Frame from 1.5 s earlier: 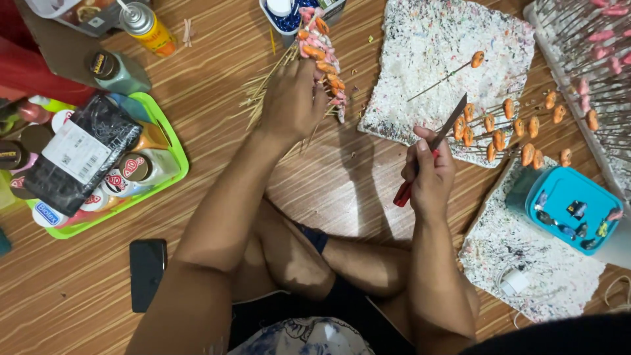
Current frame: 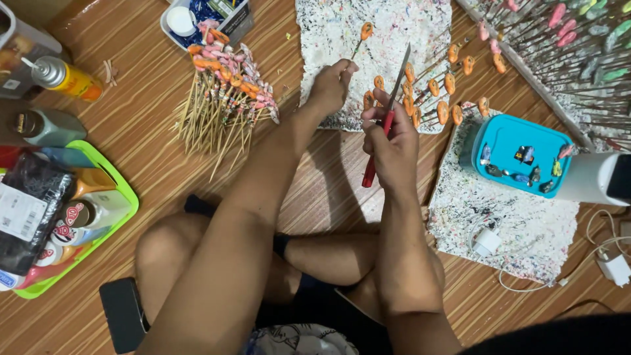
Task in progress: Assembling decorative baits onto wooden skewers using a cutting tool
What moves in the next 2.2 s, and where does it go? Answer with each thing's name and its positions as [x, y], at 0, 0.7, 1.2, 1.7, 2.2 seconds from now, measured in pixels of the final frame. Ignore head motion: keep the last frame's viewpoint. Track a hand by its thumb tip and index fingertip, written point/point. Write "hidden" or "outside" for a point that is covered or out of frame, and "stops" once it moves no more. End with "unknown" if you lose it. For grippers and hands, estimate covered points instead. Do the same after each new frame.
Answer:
red-handled knife: [387, 116] [384, 127] [365, 143] [352, 149] [365, 140]
wooden skewer with orange bait: [360, 44] [359, 119] [342, 133] [332, 132] [323, 127]
left hand: [349, 70]/[355, 71] [315, 133]/[331, 128] [330, 154]/[338, 129] [323, 142]/[333, 131] [318, 135]/[322, 125]
right hand: [369, 125]/[376, 93] [364, 122]/[366, 108] [350, 134]/[347, 124] [354, 137]/[344, 120] [354, 138]/[352, 122]

